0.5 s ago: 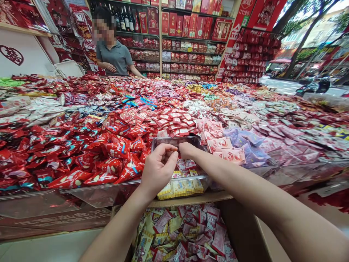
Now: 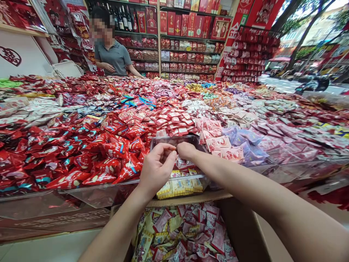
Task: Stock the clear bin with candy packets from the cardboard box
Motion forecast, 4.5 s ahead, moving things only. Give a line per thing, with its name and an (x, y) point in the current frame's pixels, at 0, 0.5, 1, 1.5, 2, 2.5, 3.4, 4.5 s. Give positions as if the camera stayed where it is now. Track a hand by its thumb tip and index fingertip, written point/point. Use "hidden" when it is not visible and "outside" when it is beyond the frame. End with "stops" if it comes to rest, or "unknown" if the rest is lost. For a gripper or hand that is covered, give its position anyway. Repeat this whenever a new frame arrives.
bunch of pink candy packets: hidden hidden hidden hidden hidden hidden (192, 218) (182, 212)
yellow candy packet: hidden hidden hidden hidden hidden hidden (180, 249) (185, 242)
pink candy packet with red ends: hidden hidden hidden hidden hidden hidden (208, 261) (172, 162)
left hand: (176, 153)/(176, 151) (176, 153)/(176, 151) (177, 153)/(176, 151) (175, 152)/(174, 151) (182, 175)/(188, 172) (189, 232)/(196, 226) (200, 230)/(200, 213) (188, 225)/(188, 223)
right hand: (178, 152)/(178, 152) (179, 155)/(177, 152) (183, 160)/(181, 155) (176, 148)/(176, 147) unknown

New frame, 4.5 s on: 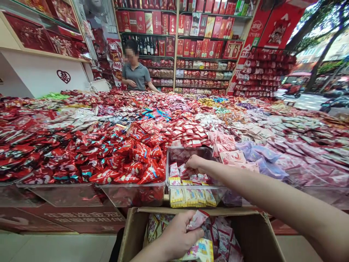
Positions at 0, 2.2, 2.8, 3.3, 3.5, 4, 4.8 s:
pink candy packet with red ends: (186, 170) (191, 170) (191, 169) (189, 168) (188, 167) (195, 173) (195, 173)
right hand: (184, 167)/(185, 169) (197, 168)/(192, 162) (198, 181)/(195, 170) (197, 175)/(192, 166) (195, 168)/(191, 162) (197, 178)/(189, 162) (194, 167)/(192, 163)

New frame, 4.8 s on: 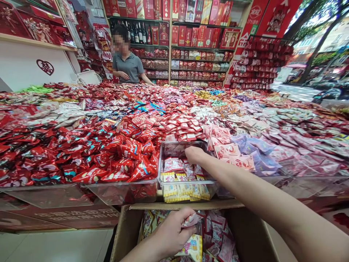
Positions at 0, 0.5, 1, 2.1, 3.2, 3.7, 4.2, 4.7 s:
bunch of pink candy packets: (190, 221) (162, 203) (173, 204) (178, 209) (186, 222) (187, 223) (189, 223) (187, 219)
yellow candy packet: (192, 247) (184, 210) (193, 214) (197, 221) (188, 175) (182, 177) (183, 181) (183, 182)
left hand: (194, 229)/(197, 227) (173, 203)/(169, 193) (183, 205)/(179, 198) (189, 214)/(185, 206) (193, 224)/(192, 222) stops
right hand: (188, 161)/(187, 158) (181, 174)/(190, 179) (200, 212)/(204, 220) (198, 234)/(207, 228) (197, 181)/(193, 176) (195, 190)/(188, 177) (194, 193)/(180, 176) (193, 193)/(182, 177)

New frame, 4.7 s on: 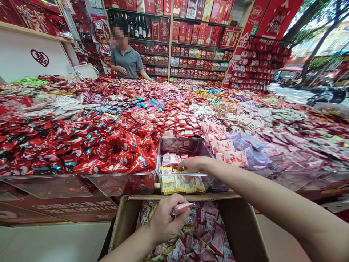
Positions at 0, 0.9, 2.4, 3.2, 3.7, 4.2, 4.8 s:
bunch of pink candy packets: (182, 208) (189, 199) (164, 187) (161, 196) (157, 190) (162, 189) (160, 188)
left hand: (187, 211)/(189, 209) (184, 201)/(189, 192) (174, 191)/(174, 190) (173, 191)/(172, 195) (171, 189)/(162, 196) (172, 191)/(162, 199) (169, 190)/(165, 181)
right hand: (189, 185)/(178, 171) (196, 202)/(192, 198) (173, 162)/(171, 163) (184, 144)/(181, 143) (178, 158)/(180, 157) (182, 170)/(182, 161) (185, 142)/(188, 141)

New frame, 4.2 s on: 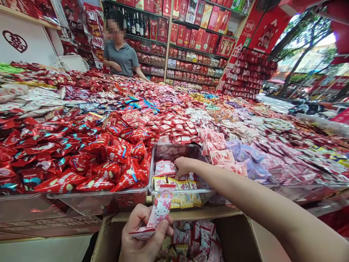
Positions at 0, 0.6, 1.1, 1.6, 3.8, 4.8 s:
bunch of pink candy packets: (156, 216) (154, 213) (167, 225) (175, 235) (169, 218) (170, 225)
left hand: (169, 220)/(155, 230) (165, 217)/(160, 202) (170, 243)/(176, 228) outside/(192, 248) (180, 227)/(183, 222) (187, 235)/(187, 239)
right hand: (178, 181)/(178, 170) (183, 152)/(186, 151) (188, 183)/(188, 186) unknown

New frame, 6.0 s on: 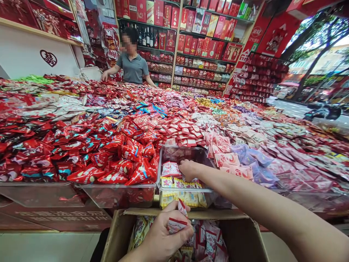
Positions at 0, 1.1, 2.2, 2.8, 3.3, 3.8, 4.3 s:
left hand: (193, 231)/(194, 233) (192, 233)/(193, 231) (194, 235)/(195, 235) (195, 237)/(195, 237) stops
right hand: (188, 182)/(182, 171) (192, 168)/(189, 164) (198, 177)/(193, 173) (193, 172)/(190, 168) (188, 173)/(185, 167) (189, 173)/(187, 167) (192, 172)/(188, 167)

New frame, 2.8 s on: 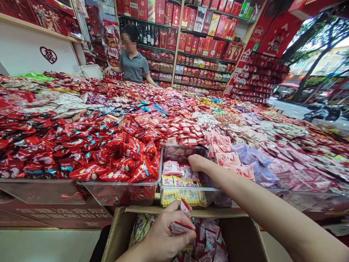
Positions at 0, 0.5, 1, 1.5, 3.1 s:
right hand: (193, 171)/(191, 166) (189, 172)/(186, 166) (189, 172)/(188, 166) (193, 171)/(189, 166) (189, 176)/(183, 165)

